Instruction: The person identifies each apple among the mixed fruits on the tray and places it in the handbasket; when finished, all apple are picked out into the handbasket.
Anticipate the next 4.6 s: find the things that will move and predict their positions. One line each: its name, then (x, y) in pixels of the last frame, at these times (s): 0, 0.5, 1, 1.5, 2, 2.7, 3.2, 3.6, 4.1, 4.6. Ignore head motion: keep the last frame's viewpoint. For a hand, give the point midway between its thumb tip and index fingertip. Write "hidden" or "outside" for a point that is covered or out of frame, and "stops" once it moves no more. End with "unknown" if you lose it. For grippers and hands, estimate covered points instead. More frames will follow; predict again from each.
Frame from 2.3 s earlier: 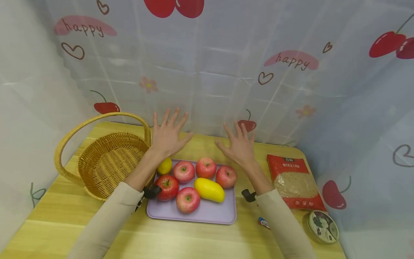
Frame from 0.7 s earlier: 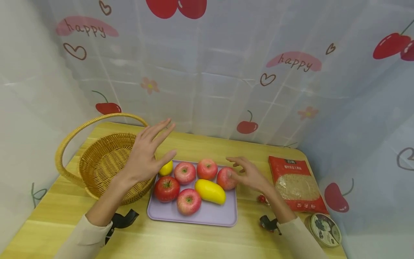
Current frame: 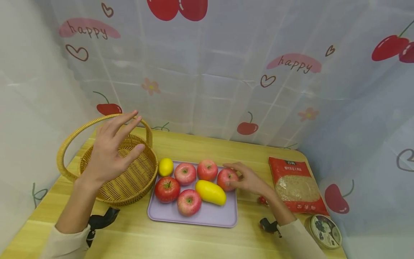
left hand: (143, 133) (116, 126) (99, 124) (89, 129) (85, 129) (85, 129) (85, 129) (82, 130) stops

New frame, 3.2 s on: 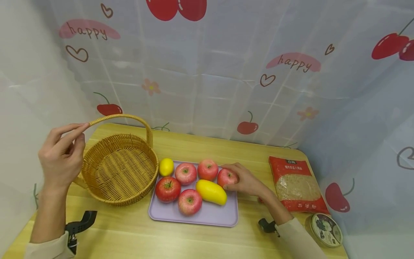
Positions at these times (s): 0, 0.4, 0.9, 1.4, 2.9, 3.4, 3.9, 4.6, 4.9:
pink-red apple: (227, 179) (227, 179) (227, 178) (228, 176) (228, 169) (227, 166) (223, 166) (218, 166) (214, 167)
right hand: (223, 177) (223, 177) (224, 176) (224, 175) (223, 167) (222, 165) (218, 164) (212, 165) (208, 166)

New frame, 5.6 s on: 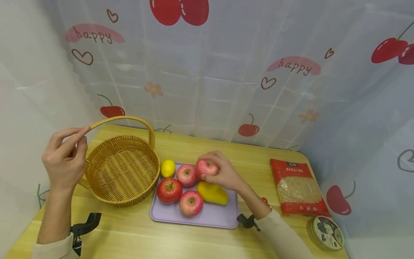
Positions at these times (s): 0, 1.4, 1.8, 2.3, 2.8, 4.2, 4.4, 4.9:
pink-red apple: (208, 169) (188, 169) (182, 165) (172, 165) (165, 166) (143, 171) (141, 172) (136, 174)
right hand: (201, 169) (183, 167) (176, 164) (166, 164) (158, 165) (138, 171) (135, 171) (130, 173)

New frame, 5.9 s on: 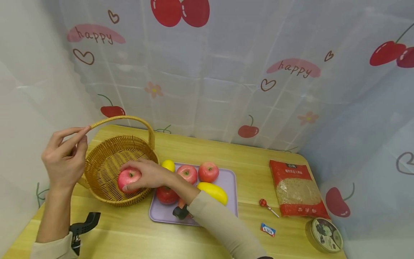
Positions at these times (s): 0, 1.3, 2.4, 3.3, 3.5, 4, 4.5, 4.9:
pink-red apple: (130, 181) (130, 171) (130, 167) (128, 164) (128, 163) (128, 159) stops
right hand: (125, 180) (124, 169) (125, 165) (127, 159) (127, 158) (128, 154) stops

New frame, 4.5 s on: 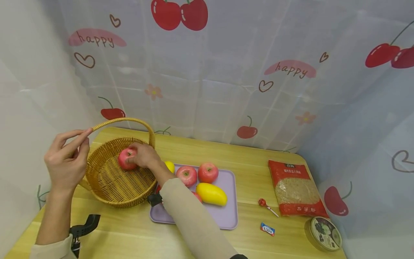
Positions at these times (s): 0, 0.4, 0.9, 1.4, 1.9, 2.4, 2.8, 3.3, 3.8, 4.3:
right hand: (128, 154) (129, 153) (129, 153) (130, 152) (130, 153) (132, 153) (131, 156) (129, 157) (139, 158) (156, 161)

